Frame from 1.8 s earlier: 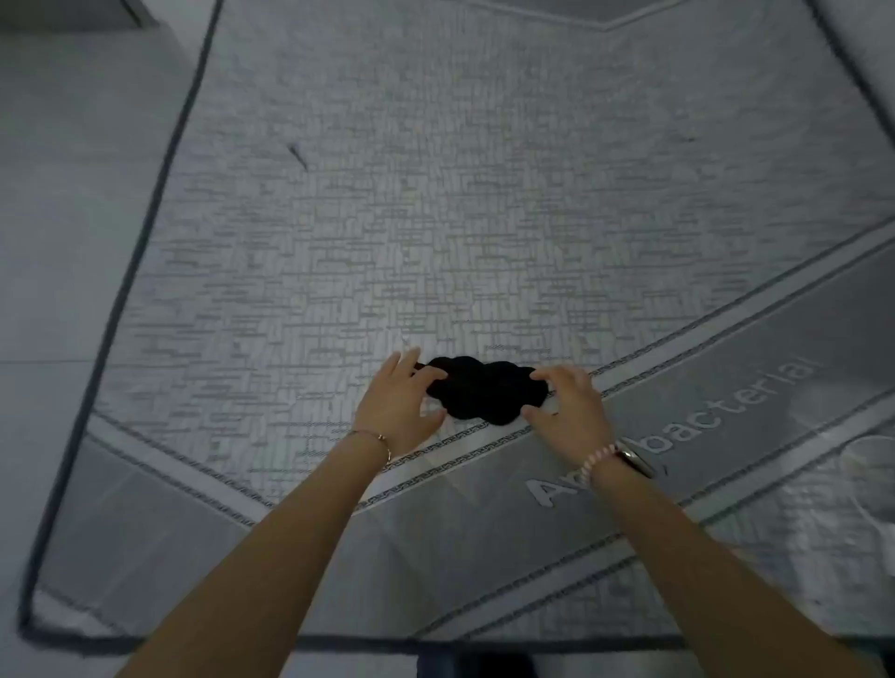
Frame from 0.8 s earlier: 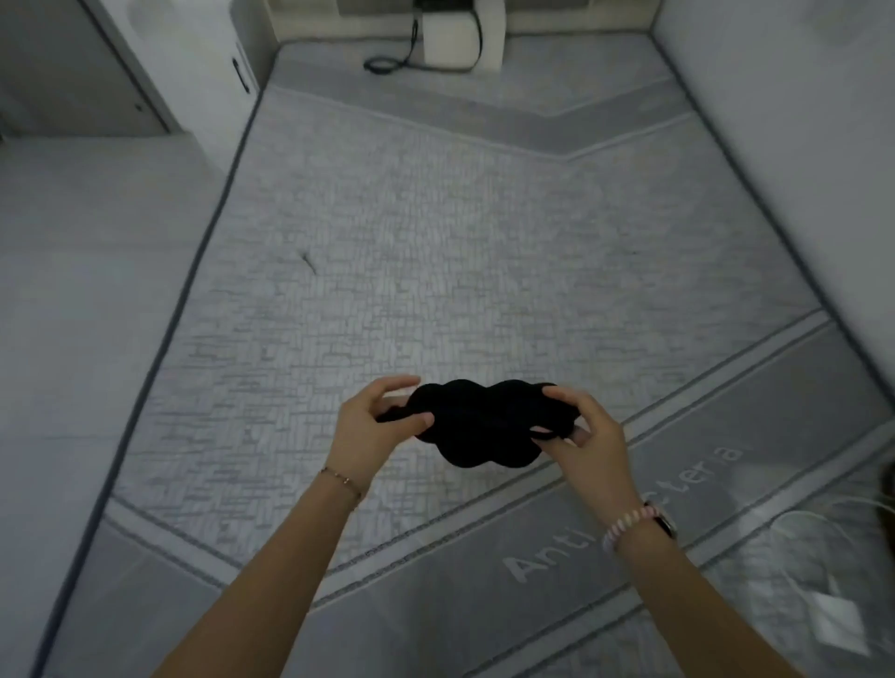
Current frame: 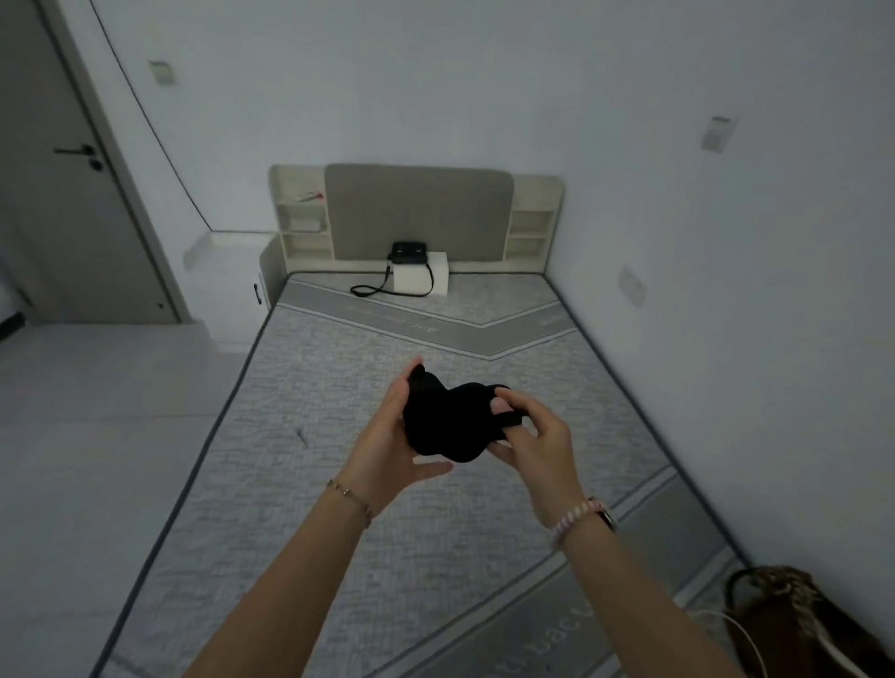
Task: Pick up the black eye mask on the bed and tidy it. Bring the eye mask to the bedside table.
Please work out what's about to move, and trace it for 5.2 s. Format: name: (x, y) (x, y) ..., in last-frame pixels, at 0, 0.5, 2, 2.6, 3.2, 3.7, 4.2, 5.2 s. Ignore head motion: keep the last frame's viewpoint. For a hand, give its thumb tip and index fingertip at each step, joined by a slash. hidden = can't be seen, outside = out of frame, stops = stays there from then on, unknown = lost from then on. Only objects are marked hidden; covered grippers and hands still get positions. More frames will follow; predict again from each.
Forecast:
black eye mask: (453, 419) (455, 439) (443, 409) (497, 452) (482, 397) (396, 419) outside outside
left hand: (410, 375)/(425, 358) (447, 420)/(441, 378) (433, 425)/(415, 370) (482, 467)/(486, 406) (471, 418)/(457, 365) (384, 453)/(366, 391) outside outside
right hand: (494, 405)/(493, 394) (529, 404)/(481, 418) (579, 408)/(572, 385) (489, 439)/(481, 403) (545, 398)/(540, 366) (429, 447)/(425, 396) outside outside

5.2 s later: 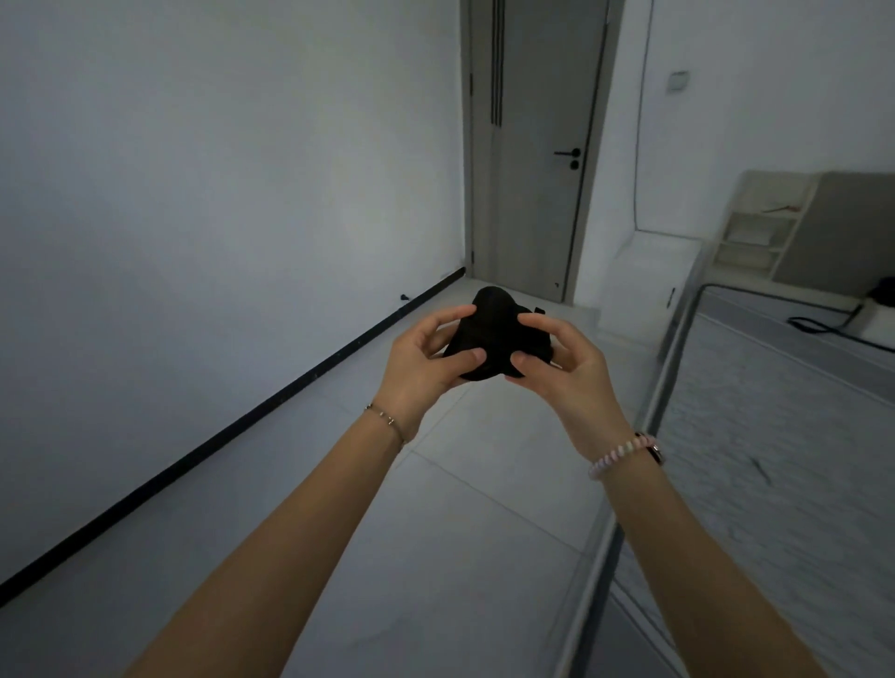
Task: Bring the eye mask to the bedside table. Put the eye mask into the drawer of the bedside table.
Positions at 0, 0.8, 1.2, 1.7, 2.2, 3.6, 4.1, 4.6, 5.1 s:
black eye mask: (496, 334) (593, 208) (664, 179) (709, 161) (745, 163) (770, 225) (762, 217) (744, 231) (749, 225)
left hand: (480, 357)/(473, 313) (578, 214)/(583, 195) (651, 184)/(656, 169) (698, 165)/(703, 153) (735, 167)/(741, 156) (749, 228)/(747, 237) (747, 237)/(746, 242) (748, 238)/(747, 247) (747, 235)/(748, 236)
right hand: (515, 358)/(519, 324) (596, 218)/(605, 201) (668, 186)/(677, 173) (712, 167)/(719, 156) (747, 169)/(754, 158) (770, 232)/(779, 225) (761, 221)/(767, 217) (749, 229)/(749, 236) (751, 237)/(769, 243)

